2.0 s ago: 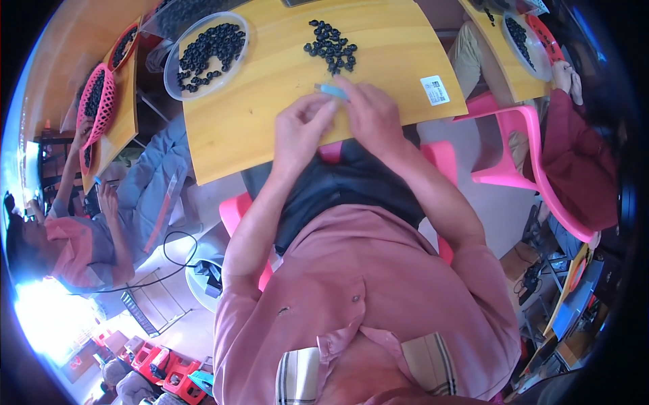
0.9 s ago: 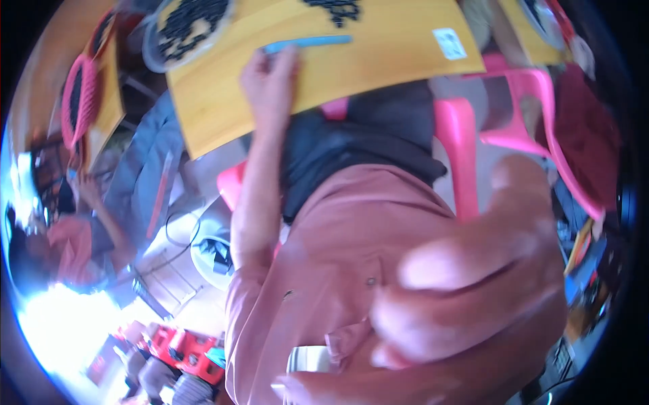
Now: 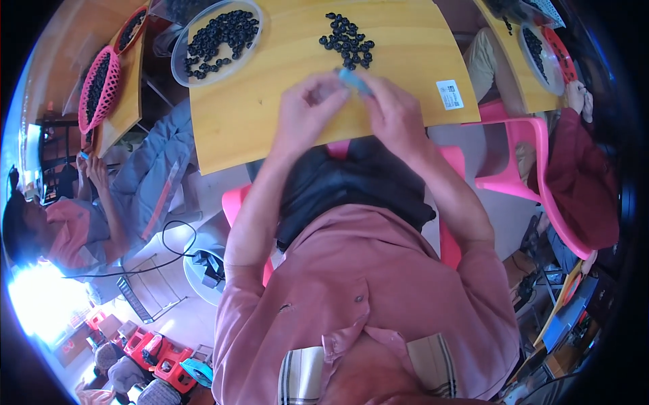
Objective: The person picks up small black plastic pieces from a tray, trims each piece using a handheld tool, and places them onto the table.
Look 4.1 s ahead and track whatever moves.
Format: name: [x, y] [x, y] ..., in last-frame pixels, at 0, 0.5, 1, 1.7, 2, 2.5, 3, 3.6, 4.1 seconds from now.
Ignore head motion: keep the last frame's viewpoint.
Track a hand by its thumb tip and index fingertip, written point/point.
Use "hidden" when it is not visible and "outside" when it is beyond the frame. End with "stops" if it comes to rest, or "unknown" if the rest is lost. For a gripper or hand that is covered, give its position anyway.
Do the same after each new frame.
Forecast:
light blue trimming tool: [356, 82] [382, 71] [379, 72] [363, 80] [365, 78] [364, 81] [355, 91] [345, 97] [346, 98]
small black plastic piece: hidden [323, 47] [308, 54] [310, 88] [321, 89] [323, 90] [325, 91] [328, 93] [329, 94]
left hand: [341, 93]/[341, 84] [320, 52]/[324, 39] [310, 58]/[313, 49] [313, 92]/[311, 80] [323, 94]/[321, 86] [325, 94]/[321, 86] [328, 96]/[319, 83] [331, 99]/[323, 83] [331, 100]/[323, 83]
right hand: [362, 95]/[359, 72] [382, 81]/[383, 65] [380, 83]/[380, 66] [372, 91]/[366, 73] [373, 91]/[366, 73] [371, 91]/[365, 75] [363, 99]/[361, 87] [359, 102]/[355, 92] [362, 102]/[352, 90]

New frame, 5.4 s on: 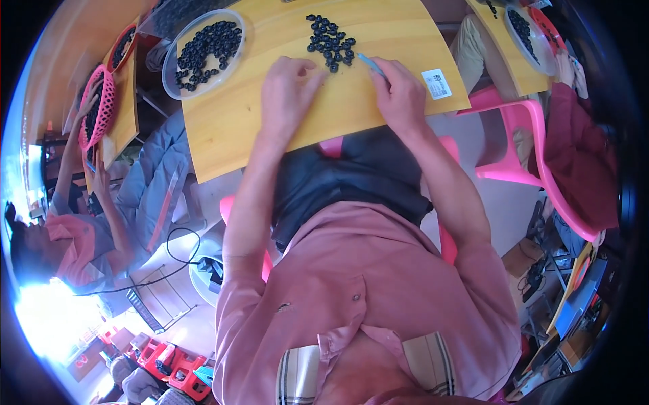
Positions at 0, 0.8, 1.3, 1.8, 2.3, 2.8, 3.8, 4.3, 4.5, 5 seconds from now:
light blue trimming tool: [373, 66] [367, 68] [355, 77] [337, 93] [336, 94] [348, 80] [361, 71] [360, 73] [355, 77] [341, 91]
small black plastic piece: hidden [321, 70] [316, 83] [320, 90] [320, 90] [320, 93] hidden hidden hidden hidden
small black plastic piece: hidden hidden hidden hidden hidden hidden [330, 59] [323, 66] [321, 84] [320, 88]
left hand: [321, 74]/[311, 64] [324, 75]/[315, 68] [318, 89]/[315, 78] [324, 95]/[315, 77] [322, 97]/[313, 76] [323, 98]/[309, 76] [331, 64]/[329, 51] [326, 72]/[324, 62] [324, 89]/[318, 80] [323, 93]/[314, 78]
right hand: [373, 70]/[372, 62] [369, 73]/[368, 65] [362, 84]/[359, 73] [349, 96]/[344, 86] [351, 96]/[342, 87] [359, 87]/[356, 77] [367, 76]/[364, 67] [363, 78]/[363, 68] [359, 85]/[359, 74] [351, 94]/[349, 85]

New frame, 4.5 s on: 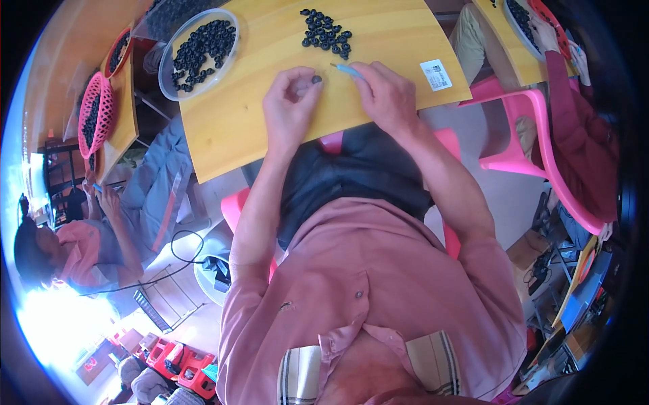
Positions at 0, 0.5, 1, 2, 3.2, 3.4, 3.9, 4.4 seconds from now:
light blue trimming tool: [350, 71] [337, 85] [334, 86] [345, 75] [346, 78] [339, 82] [333, 86] [338, 75]
left hand: [319, 84]/[313, 75] [319, 88]/[309, 73] [320, 90]/[311, 72] [278, 46]/[268, 34] [311, 85]/[309, 73] [315, 86]/[307, 69] [320, 89]/[312, 73] [318, 89]/[306, 71]
right hand: [355, 78]/[354, 67] [347, 88]/[344, 79] [348, 88]/[342, 79] [353, 83]/[351, 73] [354, 84]/[350, 73] [352, 86]/[345, 76] [348, 89]/[339, 79] [353, 83]/[346, 73]

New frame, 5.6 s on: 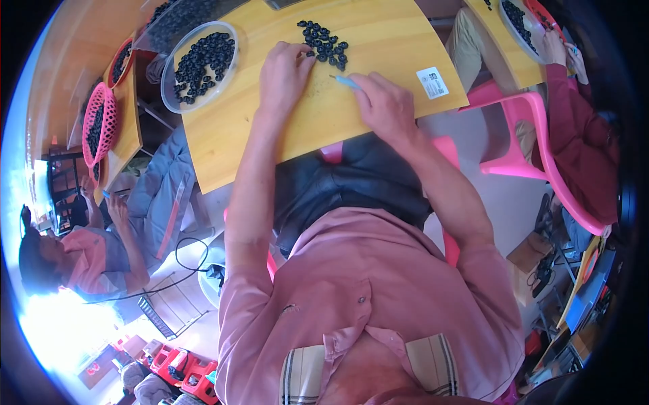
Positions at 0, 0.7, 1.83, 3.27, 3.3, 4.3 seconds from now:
light blue trimming tool: [348, 82] [346, 83] [332, 99] [337, 89] stops
small black plastic piece: [309, 54] [308, 62] [316, 97] hidden hidden hidden
left hand: [313, 57]/[307, 47] [312, 65]/[308, 53] [319, 102]/[310, 87] [225, 60]/[218, 50] [234, 56]/[229, 44] [315, 100]/[308, 92]
right hand: [355, 89]/[353, 79] [354, 90]/[351, 80] [346, 100]/[342, 95] [350, 94]/[346, 86] stops

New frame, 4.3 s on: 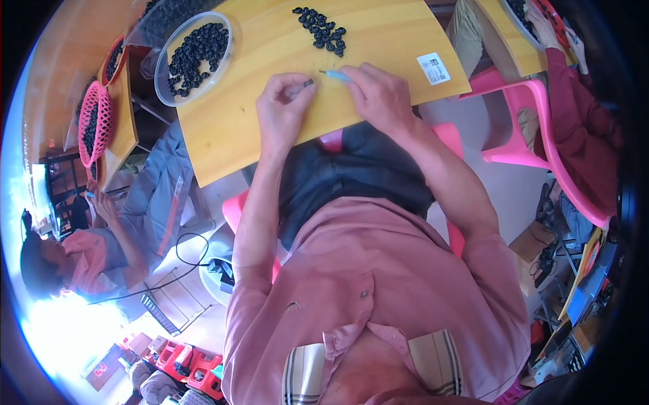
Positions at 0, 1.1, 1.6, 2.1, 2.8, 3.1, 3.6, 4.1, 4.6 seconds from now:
light blue trimming tool: [339, 76] [330, 79] [332, 79] [333, 79] [329, 85] [334, 76] [340, 72] [346, 69] [344, 69]
small cluster of black plastic pieces: [304, 14] [304, 14] [304, 14] [304, 14] [304, 14] [304, 14] [304, 14] [312, 20] [299, 54]
left hand: [313, 87]/[305, 79] [313, 90]/[301, 77] [312, 91]/[307, 80] [312, 89]/[302, 78] [315, 90]/[303, 72] [314, 89]/[302, 71] [190, 65]/[182, 58] [296, 33]/[314, 11] [288, 71]/[293, 41]

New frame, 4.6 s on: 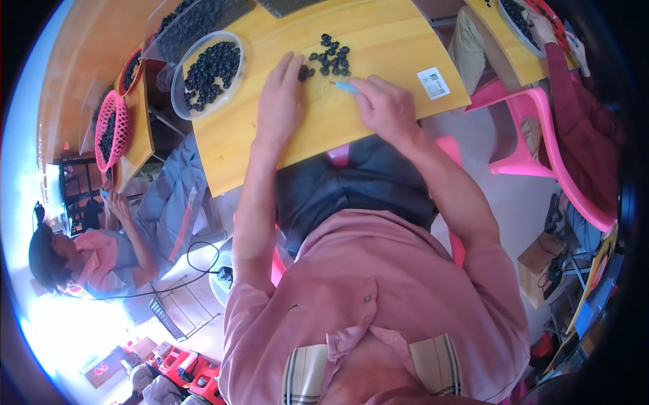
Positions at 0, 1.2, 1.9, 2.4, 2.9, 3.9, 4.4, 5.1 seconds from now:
light blue trimming tool: [348, 87] [338, 100] [333, 104] [334, 97] [336, 98] [336, 100] [337, 100] [332, 104]
small black plastic piece: hidden [313, 101] [318, 103] [315, 105] [247, 87] hidden hidden hidden
small black plastic piece: hidden [294, 69] [294, 69] [294, 69] [294, 69] [292, 73] [308, 100] [316, 103]
left hand: [296, 89]/[300, 60] [316, 105]/[309, 98] [322, 109]/[312, 94] [320, 110]/[306, 91] [251, 91]/[244, 85] [295, 77]/[288, 68] [312, 103]/[305, 96] [320, 109]/[310, 95]
right hand: [354, 93]/[352, 82] [347, 103]/[345, 96] [345, 105]/[343, 102] [348, 101]/[342, 93] [350, 102]/[347, 97] [346, 104]/[344, 97] [347, 103]/[346, 97] [345, 106]/[341, 100]

